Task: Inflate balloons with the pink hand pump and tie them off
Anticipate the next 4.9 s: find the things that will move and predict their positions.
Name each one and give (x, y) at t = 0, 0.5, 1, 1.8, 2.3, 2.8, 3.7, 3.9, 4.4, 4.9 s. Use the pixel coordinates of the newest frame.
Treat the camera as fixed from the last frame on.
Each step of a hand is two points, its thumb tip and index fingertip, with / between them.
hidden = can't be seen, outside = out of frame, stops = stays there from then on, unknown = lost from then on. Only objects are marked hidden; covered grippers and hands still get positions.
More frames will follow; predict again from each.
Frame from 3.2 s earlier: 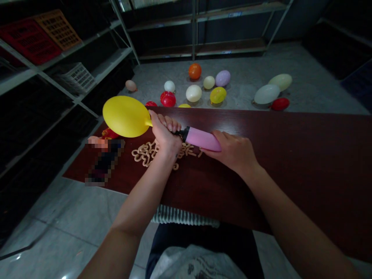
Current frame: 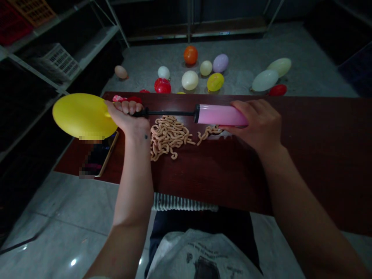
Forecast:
yellow balloon: (84, 116) (117, 110) (100, 106) (74, 113) (104, 101) (105, 108) (78, 104) (93, 102) (103, 108) (73, 110)
pink hand pump: (208, 114) (191, 122) (188, 121) (207, 117) (189, 122) (191, 120) (208, 119) (198, 122) (189, 121) (203, 119)
left hand: (109, 99)/(121, 111) (140, 97)/(150, 113) (128, 96)/(139, 110) (103, 97)/(118, 109) (132, 91)/(149, 111) (129, 96)/(143, 109) (114, 91)/(130, 111) (131, 91)/(144, 111) (137, 94)/(148, 111) (109, 96)/(121, 111)
right hand: (221, 126)/(232, 105) (203, 135)/(213, 117) (202, 135)/(209, 115) (220, 130)/(229, 112) (202, 135)/(211, 121) (205, 133)/(213, 114) (221, 128)/(227, 116) (211, 132)/(218, 120) (202, 134)/(211, 118) (222, 128)/(228, 112)

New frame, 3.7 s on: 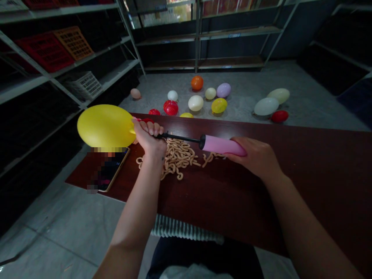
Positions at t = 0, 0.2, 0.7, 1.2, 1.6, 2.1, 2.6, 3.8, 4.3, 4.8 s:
yellow balloon: (106, 127) (119, 127) (124, 131) (100, 131) (90, 136) (117, 125) (114, 130) (130, 125) (122, 128) (98, 133)
pink hand pump: (213, 144) (204, 146) (195, 145) (209, 143) (209, 143) (200, 148) (200, 147) (200, 149) (201, 146) (213, 142)
left hand: (135, 117)/(145, 133) (148, 118)/(157, 135) (153, 119)/(161, 134) (129, 120)/(138, 132) (123, 120)/(134, 134) (154, 121)/(165, 138) (146, 121)/(154, 135) (159, 121)/(168, 138) (151, 121)/(160, 135) (130, 121)/(139, 133)
right hand: (225, 152)/(230, 142) (216, 156)/(223, 145) (207, 158)/(216, 142) (226, 153)/(231, 138) (223, 151)/(230, 136) (211, 159)/(218, 149) (212, 156)/(221, 145) (210, 163)/(218, 150) (212, 157)/(221, 143) (228, 148)/(235, 137)

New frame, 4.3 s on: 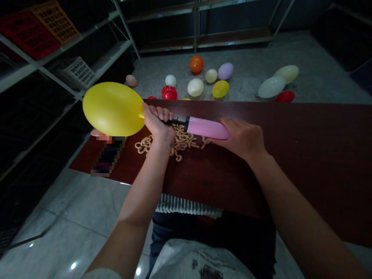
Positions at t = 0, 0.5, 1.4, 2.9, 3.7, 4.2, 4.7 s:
yellow balloon: (113, 109) (90, 116) (117, 104) (130, 71) (104, 74) (95, 80) (95, 82)
pink hand pump: (198, 126) (211, 122) (194, 129) (223, 110) (200, 85) (216, 80) (246, 61)
left hand: (145, 102)/(155, 116) (123, 103)/(133, 115) (149, 99)/(162, 117) (152, 66)/(167, 81) (145, 54)/(159, 73) (128, 57)/(138, 73) (125, 52)/(134, 70)
right hand: (210, 138)/(220, 123) (227, 128)/(235, 116) (204, 142)/(214, 131) (230, 125)/(240, 113) (212, 100)/(222, 84) (235, 90)/(239, 71) (268, 67)/(276, 49)

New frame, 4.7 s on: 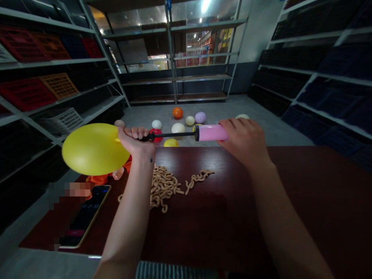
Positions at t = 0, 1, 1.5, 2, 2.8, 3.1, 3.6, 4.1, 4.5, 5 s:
yellow balloon: (95, 150) (93, 135) (73, 147) (95, 139) (64, 130) (72, 149) (81, 132) (104, 137) (61, 127) (59, 147)
pink hand pump: (205, 133) (187, 144) (195, 141) (190, 143) (186, 145) (195, 142) (190, 146) (182, 147) (186, 149) (193, 145)
left hand: (123, 126)/(129, 138) (126, 122)/(140, 136) (102, 124)/(117, 135) (127, 122)/(144, 137) (113, 120)/(126, 136) (104, 123)/(116, 136) (122, 122)/(135, 136) (136, 120)/(150, 137) (116, 120)/(126, 134) (96, 117)/(113, 135)
right hand: (219, 135)/(220, 125) (196, 151)/(203, 140) (205, 146)/(211, 136) (201, 149)/(206, 138) (197, 152)/(200, 141) (205, 147)/(208, 137) (200, 152)/(206, 143) (190, 158)/(196, 146) (195, 161)/(198, 149) (202, 153)/(207, 144)

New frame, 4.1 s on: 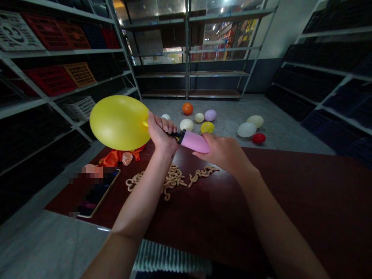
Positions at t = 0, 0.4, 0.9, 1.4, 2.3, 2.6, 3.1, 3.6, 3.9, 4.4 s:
yellow balloon: (119, 122) (83, 110) (81, 127) (116, 123) (87, 124) (56, 126) (70, 116) (121, 119) (101, 114) (72, 125)
pink hand pump: (189, 140) (194, 143) (201, 139) (199, 139) (191, 141) (197, 139) (197, 140) (192, 142) (185, 141) (201, 139)
left hand: (149, 110)/(160, 127) (130, 108)/(138, 123) (113, 104)/(126, 122) (142, 110)/(154, 126) (118, 103)/(133, 124) (91, 108)/(115, 125) (108, 108)/(121, 121) (146, 108)/(160, 129) (134, 106)/(151, 125) (110, 105)/(124, 121)
right hand: (197, 152)/(204, 141) (201, 155)/(206, 144) (209, 148)/(215, 140) (207, 148)/(214, 139) (198, 152)/(206, 139) (203, 148)/(211, 137) (204, 147)/(212, 137) (196, 151)/(206, 143) (192, 152)/(200, 142) (206, 150)/(211, 137)

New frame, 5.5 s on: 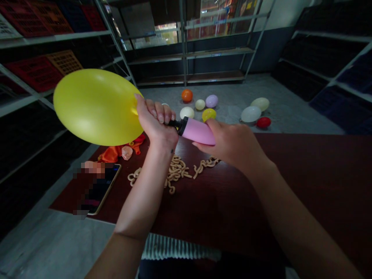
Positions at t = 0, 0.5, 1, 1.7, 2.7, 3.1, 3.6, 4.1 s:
yellow balloon: (98, 107) (67, 95) (66, 123) (125, 113) (93, 119) (62, 119) (76, 89) (69, 101)
pink hand pump: (192, 130) (195, 129) (209, 126) (196, 133) (209, 131) (211, 121) (198, 130) (192, 131)
left hand: (126, 88)/(152, 117) (120, 86)/(140, 112) (101, 90)/(116, 113) (161, 108)/(166, 122) (125, 102)/(128, 117) (118, 100)/(127, 117) (149, 99)/(162, 120) (117, 90)/(128, 112)
right hand: (197, 142)/(207, 129) (200, 142)/(208, 125) (214, 137)/(223, 121) (202, 142)/(210, 135) unknown

